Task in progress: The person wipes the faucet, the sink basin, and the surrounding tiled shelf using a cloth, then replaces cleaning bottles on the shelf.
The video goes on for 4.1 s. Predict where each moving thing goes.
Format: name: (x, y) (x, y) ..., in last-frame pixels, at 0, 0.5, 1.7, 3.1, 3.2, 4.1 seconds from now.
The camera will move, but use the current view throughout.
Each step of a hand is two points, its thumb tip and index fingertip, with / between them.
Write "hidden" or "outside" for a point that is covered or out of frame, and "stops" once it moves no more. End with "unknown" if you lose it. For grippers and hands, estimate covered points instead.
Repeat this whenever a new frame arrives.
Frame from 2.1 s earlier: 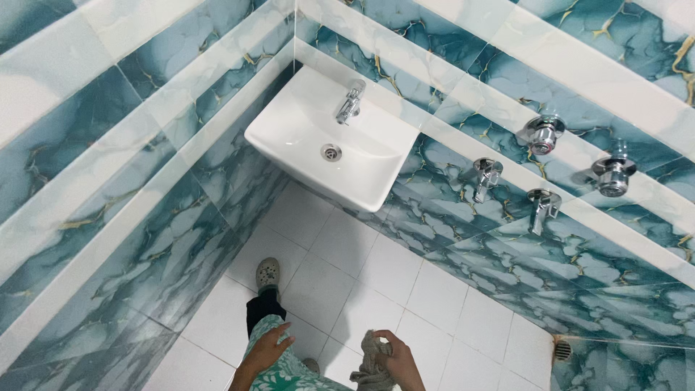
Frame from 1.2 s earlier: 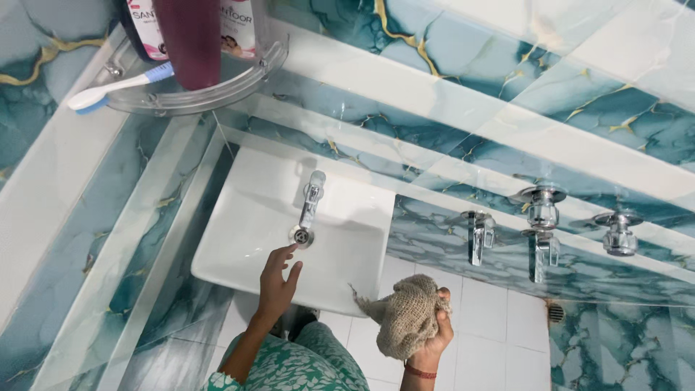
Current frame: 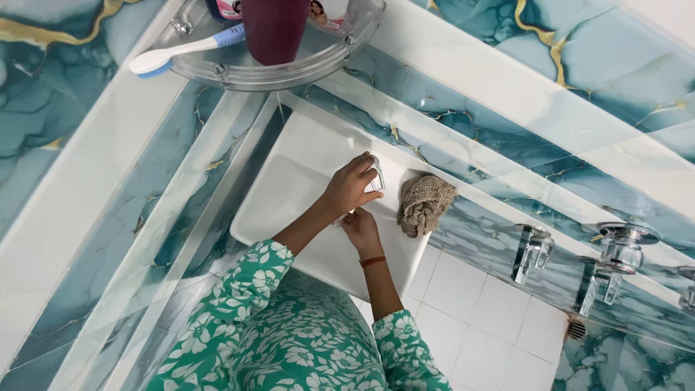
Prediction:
left hand: (380, 195)/(372, 175) (379, 193)/(375, 171) (362, 192)/(383, 170) (352, 204)/(360, 174) (343, 210)/(347, 182) (340, 239)/(346, 218)
right hand: (343, 214)/(340, 207) (346, 205)/(340, 197) (352, 199)/(347, 197) (355, 252)/(366, 243) (367, 242)/(376, 248) (385, 10)/outside

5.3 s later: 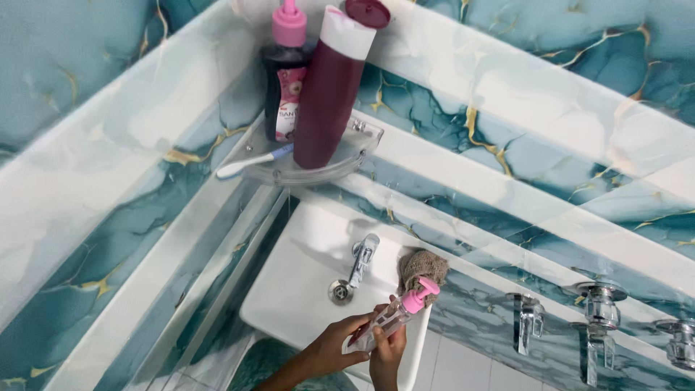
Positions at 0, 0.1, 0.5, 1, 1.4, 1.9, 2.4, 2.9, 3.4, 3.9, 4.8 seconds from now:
clear soap bottle with pink pump: (388, 320) (387, 334) (370, 315) (367, 296) (370, 289) (375, 286) (370, 290) (342, 285) (355, 340) outside (409, 364)
left hand: (368, 358)/(373, 312) (364, 364)/(374, 324) (356, 355)/(363, 313) (351, 328)/(362, 296) (354, 319)/(363, 294) (355, 309)/(372, 292) (351, 312)/(362, 287) (308, 322)/(332, 342) (322, 369)/(330, 360) (320, 369)/(323, 357) (318, 356)/(318, 344)
right hand: (377, 323)/(397, 296) (382, 325)/(417, 307) (364, 305)/(418, 281) (361, 270)/(396, 240) (362, 263)/(391, 234) (359, 265)/(389, 227) (360, 264)/(390, 228) (333, 259)/(357, 221) (338, 312)/(351, 274) (384, 367)/(397, 325) (391, 330)/(409, 297)

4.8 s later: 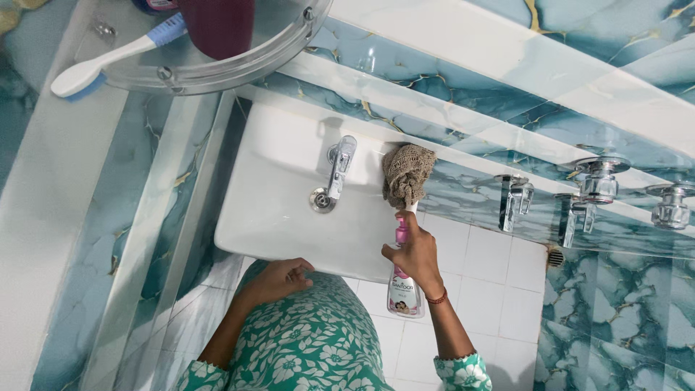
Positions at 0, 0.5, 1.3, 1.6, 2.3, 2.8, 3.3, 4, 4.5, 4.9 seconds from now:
beige knitted cloth: (407, 174) (407, 174) (407, 174) (407, 174) (407, 174) (407, 174) (402, 188) (377, 161) (374, 154) (420, 190)
clear soap bottle with pink pump: (405, 278) (385, 221) (371, 179) outside outside outside outside stops
left hand: (313, 284)/(312, 272) (314, 284)/(314, 272) (311, 275)/(308, 263) (306, 263)/(303, 253) (301, 257)/(299, 243) (302, 261)/(298, 250) (280, 247)/(279, 230) (281, 234)/(277, 223) stops
right hand: (384, 248)/(399, 213) (364, 195)/(377, 160) (373, 162)/(472, 78) outside outside outside (406, 162)/(411, 148) (354, 182)/(365, 159) (349, 177)/(359, 149) (401, 215)/(413, 192)

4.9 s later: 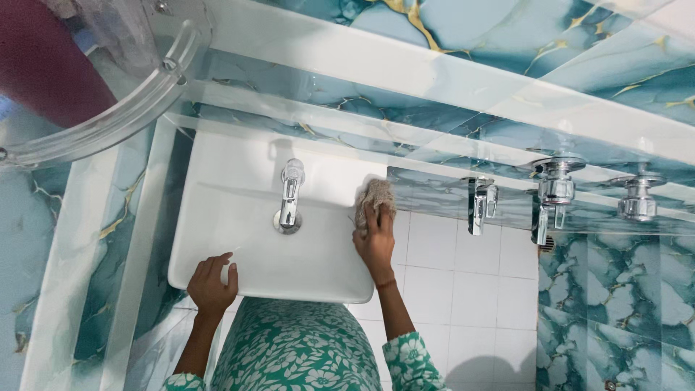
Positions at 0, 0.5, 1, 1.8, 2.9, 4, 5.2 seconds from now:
beige knitted cloth: (376, 202) (343, 232) (240, 256) (323, 238) (292, 267) (217, 267) (372, 269)
left hand: (232, 262)/(230, 254) (224, 266)/(222, 255) (225, 275)/(207, 255) (197, 283)/(184, 258) (172, 293)/(149, 260) (182, 282)/(162, 252) (246, 271)/(230, 246)
right hand: (360, 230)/(368, 205) (329, 263)/(329, 234) (244, 280)/(232, 259) (318, 271)/(312, 246) (298, 292)/(286, 267) (208, 296)/(206, 270) (355, 281)/(376, 264)

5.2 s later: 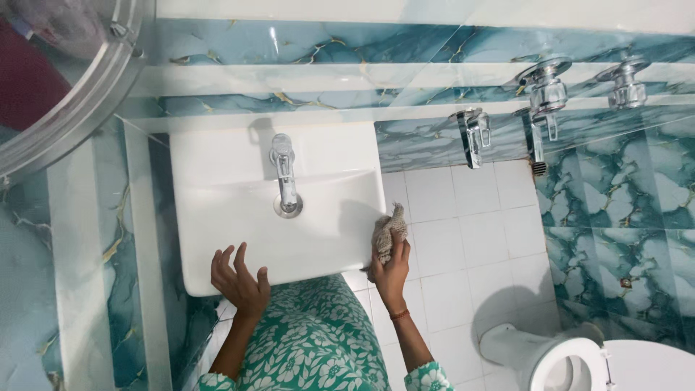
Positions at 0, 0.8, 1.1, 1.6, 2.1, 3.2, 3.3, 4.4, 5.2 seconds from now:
beige knitted cloth: (389, 234) (392, 243) (378, 158) (381, 189) (315, 158) (312, 155) (312, 155) (273, 162) (270, 149)
left hand: (264, 264)/(242, 243) (270, 262)/(252, 244) (266, 264)/(248, 247) (268, 259)/(250, 244) (270, 262)/(251, 246) (264, 265)/(246, 248) (264, 267)/(246, 250) (261, 272)/(244, 255) (261, 275)/(245, 257)
right hand: (374, 251)/(391, 229) (388, 229)/(388, 223) (372, 158)/(385, 139) (362, 201)/(381, 177) (304, 189)/(311, 152) (296, 187)/(301, 152) (298, 175)/(302, 143) (256, 171)/(272, 139) (260, 169)/(277, 148)

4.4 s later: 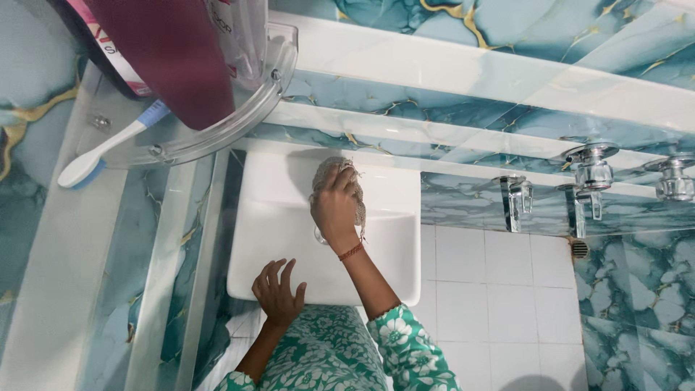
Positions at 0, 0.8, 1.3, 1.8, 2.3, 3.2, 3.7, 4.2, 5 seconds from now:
beige knitted cloth: (337, 182) (334, 171) (337, 172) (390, 209) (332, 184) (333, 178) (375, 217) (327, 220) (322, 227)
right hand: (320, 187)/(340, 162) (322, 187)/(340, 171) (326, 185)/(348, 164) (413, 185)/(420, 202) (327, 206)/(340, 184) (332, 174)/(343, 167) (390, 220)/(382, 207) (341, 211)/(339, 201) (355, 206)/(339, 202)

